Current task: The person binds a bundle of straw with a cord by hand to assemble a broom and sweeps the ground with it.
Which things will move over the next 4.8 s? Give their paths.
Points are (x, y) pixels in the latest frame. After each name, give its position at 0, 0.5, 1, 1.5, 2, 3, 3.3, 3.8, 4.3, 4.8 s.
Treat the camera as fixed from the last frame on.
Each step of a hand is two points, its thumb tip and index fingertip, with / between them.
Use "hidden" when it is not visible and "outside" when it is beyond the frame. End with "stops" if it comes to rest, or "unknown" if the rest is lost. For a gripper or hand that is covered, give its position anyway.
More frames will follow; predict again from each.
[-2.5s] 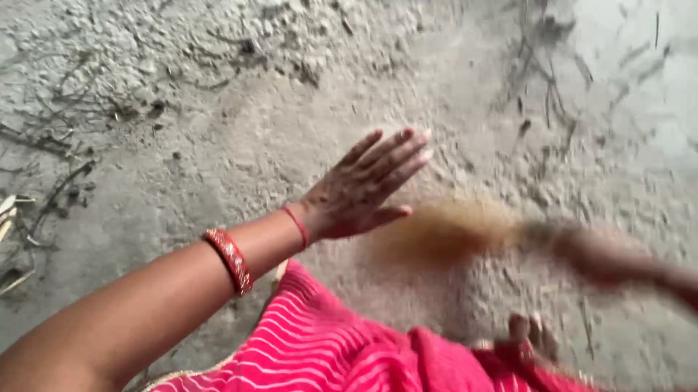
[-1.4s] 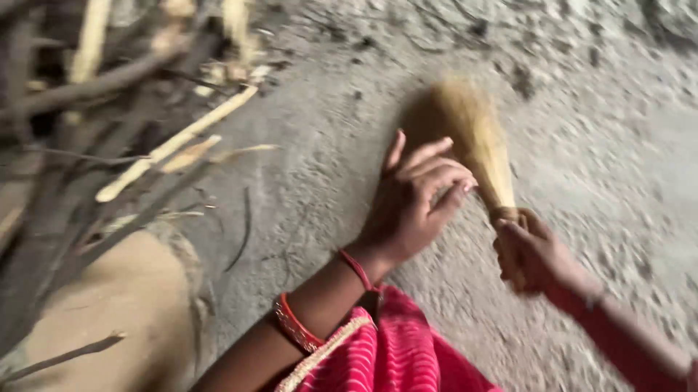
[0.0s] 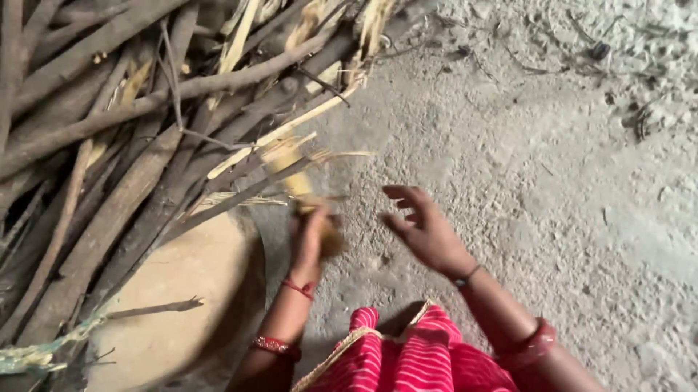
straw hand broom: (297, 183) (293, 167) (275, 188) (268, 174) hidden hidden hidden hidden outside (367, 0)
left hand: (319, 208)/(326, 203) (308, 180)/(294, 170) (283, 173)/(277, 167) (259, 146)/(259, 141) (263, 165)/(271, 164) (303, 146)/(295, 146) (334, 126)/(321, 124) (339, 143)/(329, 138) (361, 116)/(353, 101) (354, 134)/(347, 119)
right hand: (382, 218)/(385, 189) (471, 207)/(460, 205) (454, 184)/(444, 191) (437, 155)/(426, 161) (439, 156)/(426, 156) (417, 131)/(415, 122) (420, 128)/(422, 112) (455, 58)/(449, 24) (435, 96)/(431, 81) (426, 124)/(422, 113)

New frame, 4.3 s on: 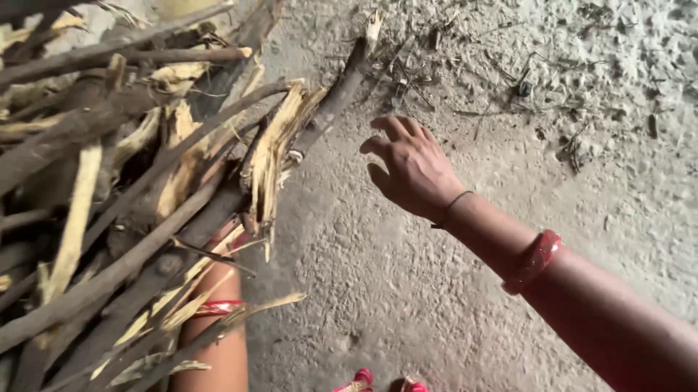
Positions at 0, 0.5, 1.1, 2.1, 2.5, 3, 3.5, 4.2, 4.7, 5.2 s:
straw hand broom: (191, 11) (287, 56) (350, 110) (467, 144) (346, 174) (456, 172) (518, 167) (492, 280) (623, 191) (541, 137)
left hand: (302, 179)/(290, 164) (300, 191)/(290, 176) (340, 170)/(335, 149) (426, 231)/(405, 192) (437, 266)/(443, 241) (443, 273)/(454, 256) (389, 242)/(368, 206) (424, 249)/(404, 205) (449, 267)/(437, 222) (420, 261)/(420, 227)
right hand: (372, 168)/(365, 152) (369, 197)/(363, 184) (423, 213)/(416, 208) (421, 192)/(416, 193) (373, 261)/(369, 246) (448, 246)/(441, 221) (518, 219)/(502, 218) (531, 317)/(516, 308) (597, 230)/(587, 212) (527, 191)/(518, 179)

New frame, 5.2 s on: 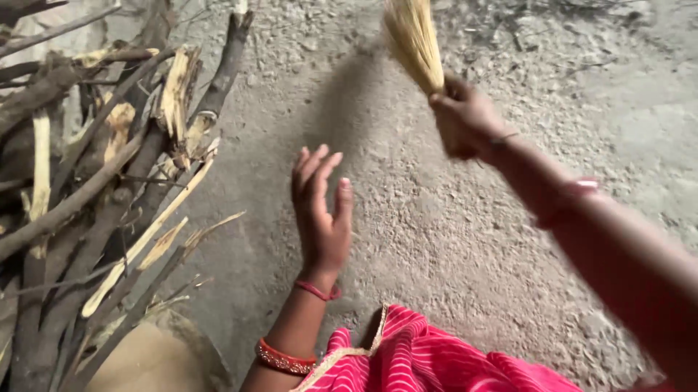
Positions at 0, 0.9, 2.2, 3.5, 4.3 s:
straw hand broom: (428, 71) (427, 62) outside (662, 249) outside
left hand: (346, 180)/(337, 154) (339, 181)/(331, 159) (609, 239)/(646, 171) (664, 231)/(645, 247) (695, 212)/(687, 212)
right hand: (432, 117)/(426, 111) (430, 97)/(426, 102) outside outside outside

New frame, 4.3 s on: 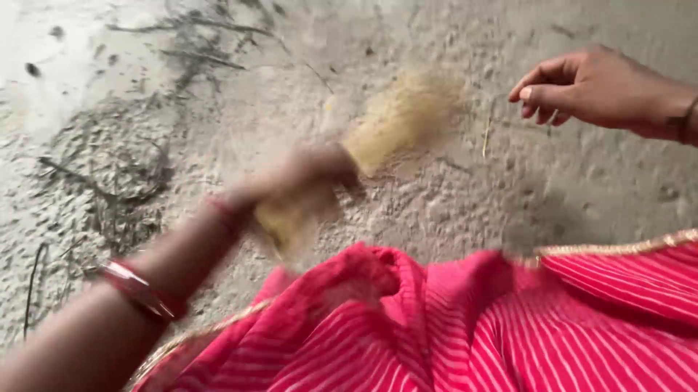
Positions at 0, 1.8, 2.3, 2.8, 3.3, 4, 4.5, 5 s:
straw hand broom: (365, 150) (635, 267) (611, 251) (645, 192) outside (619, 117) (654, 125) (685, 175)
left hand: (334, 158)/(336, 148) (585, 269)/(597, 267) (598, 241)/(591, 227) (641, 213)/(622, 181) (672, 279)/(673, 263) (619, 149)/(623, 150) (646, 159)/(639, 142) (677, 219)/(669, 191)
right hand: (529, 102)/(519, 109) outside (658, 235)/(669, 253) outside/(694, 247) outside outside outside outside

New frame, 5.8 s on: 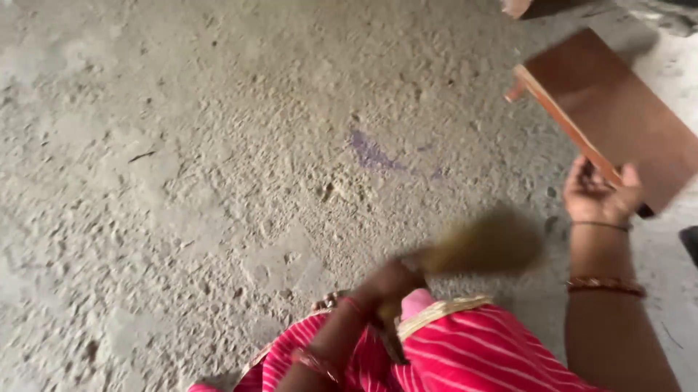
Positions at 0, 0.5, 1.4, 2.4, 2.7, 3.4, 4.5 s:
straw hand broom: (447, 256) (388, 202) (228, 242) outside (117, 367) (385, 69) (406, 77)
low brown wooden stool: (613, 118) (545, 134) stops
left hand: (405, 244)/(416, 243) (341, 217)/(343, 205) (171, 266)/(181, 263) outside/(122, 384) outside/(88, 357) (279, 106)/(273, 90) (350, 128)/(349, 113)
right hand: (636, 164)/(613, 148) (569, 168)/(536, 166) (307, 152)/(296, 158) (299, 298)/(294, 288) (330, 252)/(320, 244) (366, 103)/(380, 88) (439, 105)/(442, 116)

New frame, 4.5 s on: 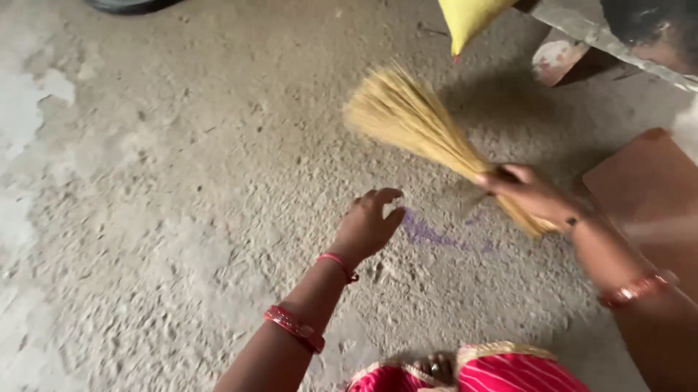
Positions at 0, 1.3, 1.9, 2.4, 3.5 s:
straw hand broom: (449, 150) (583, 178) (456, 114) (515, 66) (384, 186)
left hand: (402, 209)/(399, 191) (437, 197)/(439, 186) (412, 208)/(414, 198) (400, 201)/(402, 191) (354, 208)/(365, 193)
right hand: (488, 179)/(487, 185) (597, 226)/(595, 200) (497, 151)/(494, 131) (501, 109)/(515, 97) (473, 180)/(451, 178)

